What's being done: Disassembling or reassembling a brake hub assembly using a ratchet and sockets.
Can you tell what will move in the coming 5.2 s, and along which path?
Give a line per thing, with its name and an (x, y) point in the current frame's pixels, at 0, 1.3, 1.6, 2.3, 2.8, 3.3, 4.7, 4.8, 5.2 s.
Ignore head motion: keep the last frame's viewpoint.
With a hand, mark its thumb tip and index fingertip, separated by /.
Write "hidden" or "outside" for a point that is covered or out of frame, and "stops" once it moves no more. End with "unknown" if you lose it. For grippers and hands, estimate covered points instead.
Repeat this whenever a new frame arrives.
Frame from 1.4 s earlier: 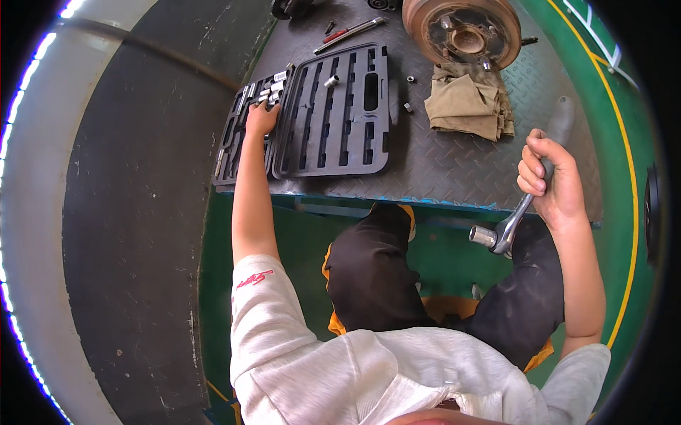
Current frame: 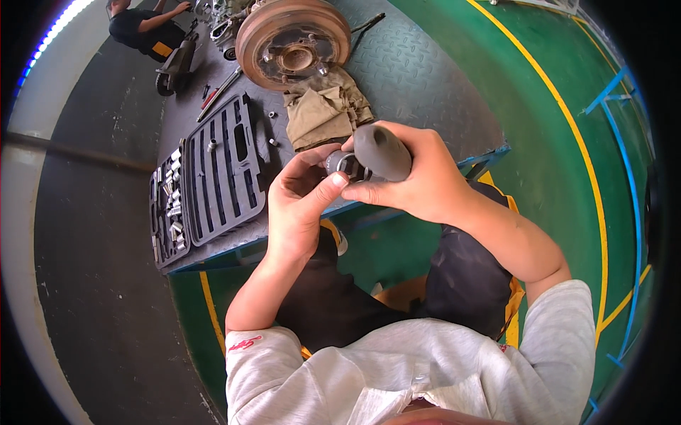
ratchet wrench with grey handle: (385, 161) (434, 151) (452, 146) (455, 147) (451, 153) (426, 160) (391, 169) (398, 165) (435, 148)
chrome socket: hidden (424, 216) (434, 210) (433, 207) (424, 218) (401, 222) (392, 237) (405, 226) (430, 198)
chrome socket: (343, 167) (264, 70) (269, 68) (267, 68) (159, 176) hidden hidden hidden hidden
chrome socket: hidden hidden hidden hidden hidden (177, 182) (363, 146) (370, 149) (361, 130)
left hand: (340, 175)/(334, 146) (277, 71)/(260, 61) (282, 67)/(263, 58) (279, 70)/(261, 57) (170, 168)/(165, 167) (179, 183)/(176, 176) (354, 174)/(345, 134) (362, 176)/(352, 135) (331, 158)/(341, 123)
right hand: (349, 192)/(352, 150) (391, 140)/(398, 144) (414, 134)/(422, 139) (419, 127)/(430, 134) (429, 123)/(435, 133) (405, 128)/(414, 141) (346, 161)/(347, 167) (354, 162)/(354, 160) (392, 160)/(389, 142)

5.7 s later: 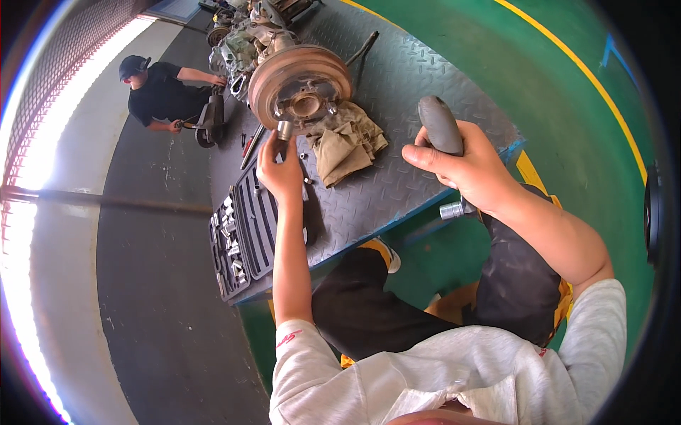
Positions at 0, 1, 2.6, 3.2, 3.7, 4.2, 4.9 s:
ratchet wrench with grey handle: (454, 159) (456, 157) (393, 235) (376, 262) (378, 264) (391, 246) (374, 242)
chrome socket: (450, 210) (452, 208) (346, 241) (348, 257) (347, 259) (227, 247) hidden
chrome socket: (284, 130) (282, 121) (278, 116) stops
left hand: (291, 139)/(275, 131) (292, 118)/(273, 116) (353, 260)/(349, 249) (359, 271)/(353, 261) (355, 272)/(349, 260) (231, 243)/(228, 249) (277, 113)/(298, 116)
right hand: (405, 156)/(432, 164) (409, 150)/(431, 160) (432, 230)/(417, 210) (363, 258)/(390, 269) (359, 263)/(389, 270) (373, 239)/(408, 244) (352, 230)/(373, 247)

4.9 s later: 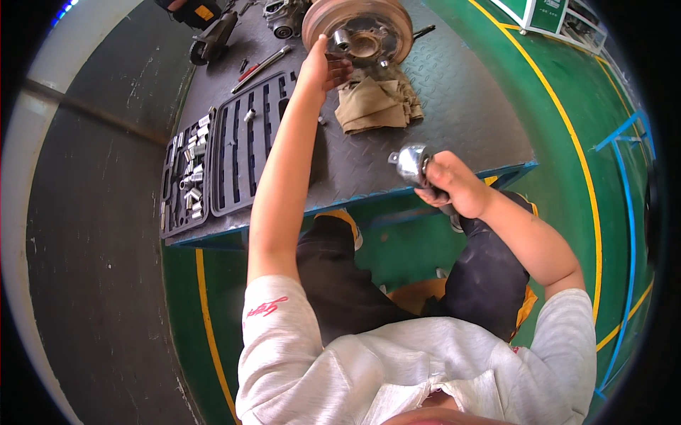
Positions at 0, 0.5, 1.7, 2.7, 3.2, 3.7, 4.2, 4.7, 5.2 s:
ratchet wrench with grey handle: (436, 189) (468, 177) (470, 186) (472, 194) (457, 221) (446, 200) (442, 198) (441, 181) (412, 170)
chrome socket: (340, 39) (341, 62) (417, 176) (424, 183) (437, 178) (434, 135) (425, 140) (399, 137) (359, 124)
left hand: (325, 41)/(340, 55) (335, 49)/(345, 58) (417, 141)/(420, 169) (409, 140)/(421, 176) (416, 145)/(424, 155) (416, 114)/(406, 123) (406, 120)/(411, 118) (393, 106)/(407, 136) (344, 90)/(363, 110)
right hand: (427, 167)/(423, 197) (448, 169)/(445, 185) (435, 220)/(465, 186) (446, 239)/(452, 196) (505, 203)/(450, 225) (487, 122)/(457, 199) (473, 116)/(456, 200) (440, 126)/(439, 185) (399, 180)/(403, 181)

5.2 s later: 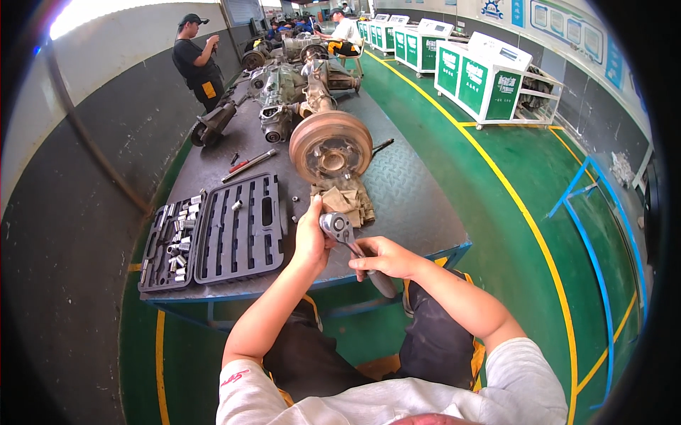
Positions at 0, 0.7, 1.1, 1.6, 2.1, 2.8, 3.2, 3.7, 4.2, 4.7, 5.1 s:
ratchet wrench with grey handle: (362, 256) (364, 195) (369, 145) (327, 131) (274, 133) (360, 140) (333, 124) (276, 151) (321, 140) (356, 142) (341, 157)
chrome socket: (325, 221) (329, 190) (331, 174) (319, 155) (318, 154) (317, 153) hidden hidden hidden hidden hidden
rusty brake drum hub: (331, 149) (331, 149) (331, 149) (331, 149) (331, 149) (331, 149) (331, 149) (331, 149) (352, 143) (332, 148) (332, 148)
left hand: (316, 196)/(328, 212) (307, 183)/(314, 196) (323, 172)/(341, 175) (320, 166)/(339, 160) (312, 154)/(328, 139) (319, 149)/(303, 160) (299, 153)/(297, 159) (239, 140)/(264, 129) (299, 128)/(311, 124) (308, 127)/(317, 119) (244, 139)/(281, 124)
right hand: (352, 263)/(355, 265) (405, 178)/(399, 189) (383, 89)/(386, 98) (298, 74)/(300, 83) (238, 126)/(243, 110) (388, 99)/(391, 108) (329, 101)/(374, 94) (269, 140)/(280, 116) (326, 106)/(316, 111) (369, 105)/(366, 108) (281, 139)/(321, 105)

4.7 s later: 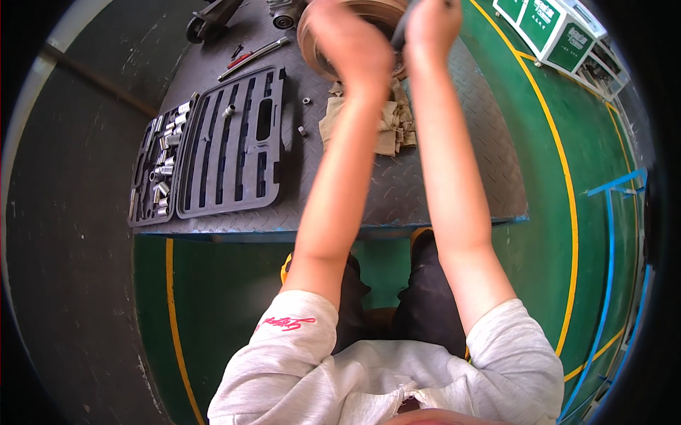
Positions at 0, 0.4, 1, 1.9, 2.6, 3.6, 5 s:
ratchet wrench with grey handle: (404, 32) (379, 50) (340, 81) (447, 39) (428, 19) (426, 0) (436, 15)
chrome socket: hidden hidden (405, 95) (391, 53) (368, 40) hidden (377, 34)
left hand: outside (220, 26)/(283, 1) (242, 40)/(299, 23) (299, 7)/(314, 9) (379, 41)/(381, 65) (372, 23)/(401, 44) (374, 27)/(399, 63)
right hand: outside (269, 17)/outside (259, 81)/(277, 47) outside outside outside outside

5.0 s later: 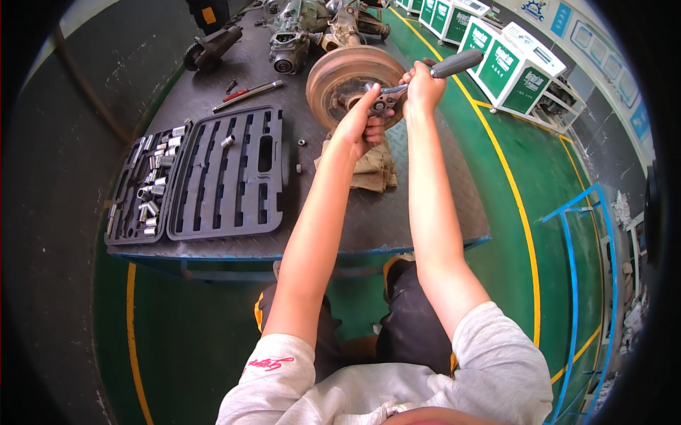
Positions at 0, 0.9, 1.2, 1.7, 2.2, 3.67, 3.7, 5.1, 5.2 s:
ratchet wrench with grey handle: (422, 79) (424, 103) (422, 116) (425, 116) (432, 107) (430, 106) (428, 114) (303, 105) (304, 102)
chrome socket: (373, 90) (373, 90) (373, 89) (374, 88) (375, 86) (387, 123) (382, 127) (343, 131) (344, 133)
left hand: (374, 85)/(389, 116) (387, 89)/(379, 111) (384, 89)/(382, 112) (383, 89)/(379, 111) (381, 86)/(380, 111) (448, 78)/(454, 76) (451, 85)/(456, 83) (246, 66)/(282, 54) (245, 67)/(282, 54)
right hand: (416, 63)/(425, 61) (420, 96)/(446, 86) (387, 121)/(398, 103) (397, 111)/(408, 108) (482, 93)/(465, 100) (482, 80)/(454, 77) (478, 85)/(454, 82) (263, 91)/(285, 72) (262, 92)/(287, 70)

